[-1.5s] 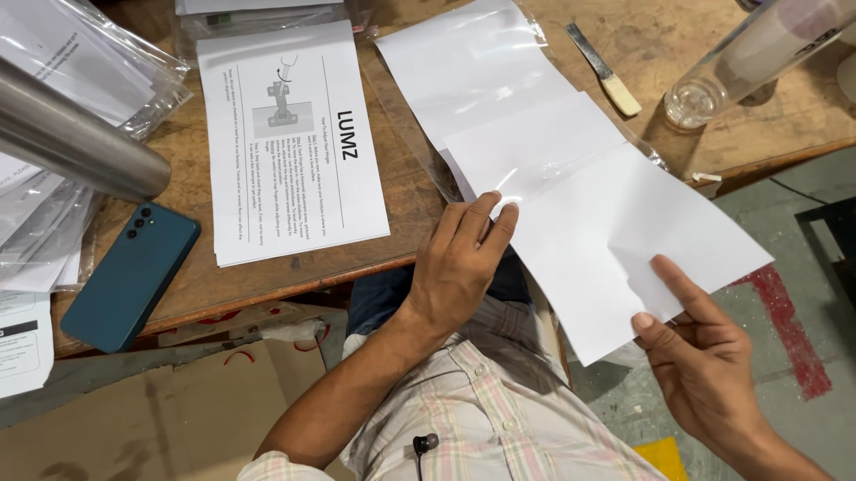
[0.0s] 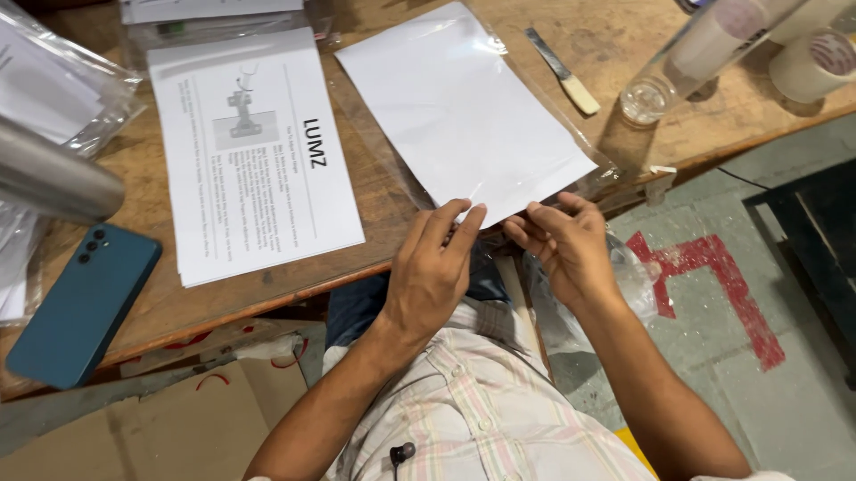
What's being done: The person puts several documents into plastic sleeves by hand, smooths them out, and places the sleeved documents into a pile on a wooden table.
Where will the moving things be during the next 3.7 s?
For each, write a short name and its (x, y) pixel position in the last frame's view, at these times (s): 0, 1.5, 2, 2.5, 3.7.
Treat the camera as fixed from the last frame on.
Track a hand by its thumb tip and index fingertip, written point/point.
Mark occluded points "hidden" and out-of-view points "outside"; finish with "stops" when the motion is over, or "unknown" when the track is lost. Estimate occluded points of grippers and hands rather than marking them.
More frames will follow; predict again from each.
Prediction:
white paper document: (467, 116) (445, 107) (452, 107) (447, 107) (451, 122)
clear plastic sleeve: (471, 123) (451, 117) (456, 117) (452, 117) (451, 128)
left hand: (463, 237)/(479, 204) (455, 249)/(476, 216) (455, 249)/(475, 216) (464, 254)/(477, 218) (438, 219)/(420, 199)
right hand: (536, 204)/(549, 193) (513, 170)/(512, 182) (528, 169)/(529, 180) (528, 168)/(525, 178) (571, 149)/(574, 148)

